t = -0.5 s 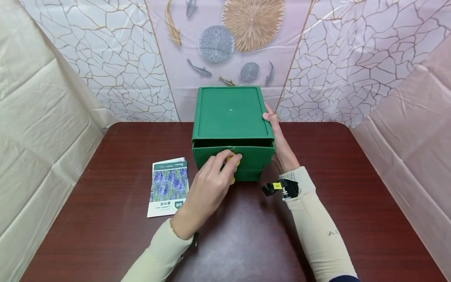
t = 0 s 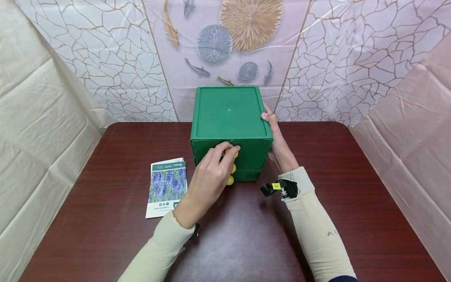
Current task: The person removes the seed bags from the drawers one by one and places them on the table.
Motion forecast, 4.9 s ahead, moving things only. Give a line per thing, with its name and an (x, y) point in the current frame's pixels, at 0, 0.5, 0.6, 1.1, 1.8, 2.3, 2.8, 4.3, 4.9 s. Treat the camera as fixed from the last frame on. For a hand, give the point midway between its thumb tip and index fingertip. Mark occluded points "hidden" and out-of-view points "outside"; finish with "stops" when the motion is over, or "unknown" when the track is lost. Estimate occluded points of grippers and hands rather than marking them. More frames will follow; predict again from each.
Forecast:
green drawer with yellow knob: (237, 164) (237, 164) (237, 164) (237, 164) (237, 164) (231, 165) (232, 164) (231, 169) (231, 174)
left hand: (241, 152) (239, 151) (239, 152) (231, 154) (232, 173) (237, 173) (240, 170) (239, 177) (240, 186)

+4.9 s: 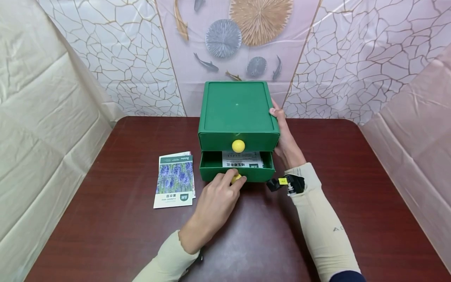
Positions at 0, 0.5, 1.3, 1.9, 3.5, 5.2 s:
green drawer with yellow knob: (237, 168) (238, 169) (237, 176) (237, 180) stops
white printed seed packet: (242, 160) (242, 160) (242, 160) (242, 160) (242, 160) (243, 173)
left hand: (246, 180) (247, 183) (247, 202) (245, 213) (240, 195) (235, 178)

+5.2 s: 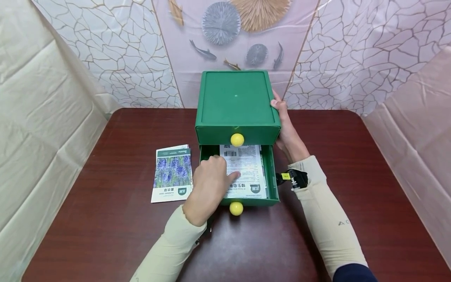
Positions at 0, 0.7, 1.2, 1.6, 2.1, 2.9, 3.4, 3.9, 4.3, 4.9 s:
white printed seed packet: (242, 170) (242, 171) (241, 170) (240, 169) (238, 168) (235, 177) (220, 185) (202, 191) (185, 193) (158, 187)
left hand: (234, 173) (233, 173) (234, 172) (231, 167) (227, 164) (219, 175) (204, 182) (186, 190) (169, 190) (146, 187)

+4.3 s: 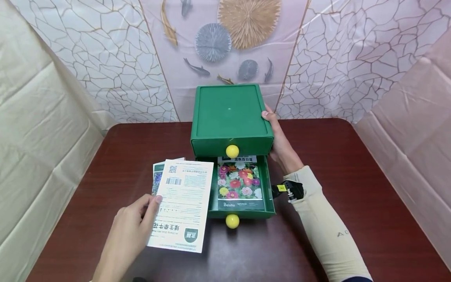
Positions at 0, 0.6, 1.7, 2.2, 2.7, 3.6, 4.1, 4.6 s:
white printed seed packet: (182, 204) (155, 200) (159, 194) (159, 194) (161, 191) (167, 189) stops
left hand: (166, 202) (142, 200) (147, 195) (151, 197) (152, 195) (156, 200) (157, 200) (158, 195)

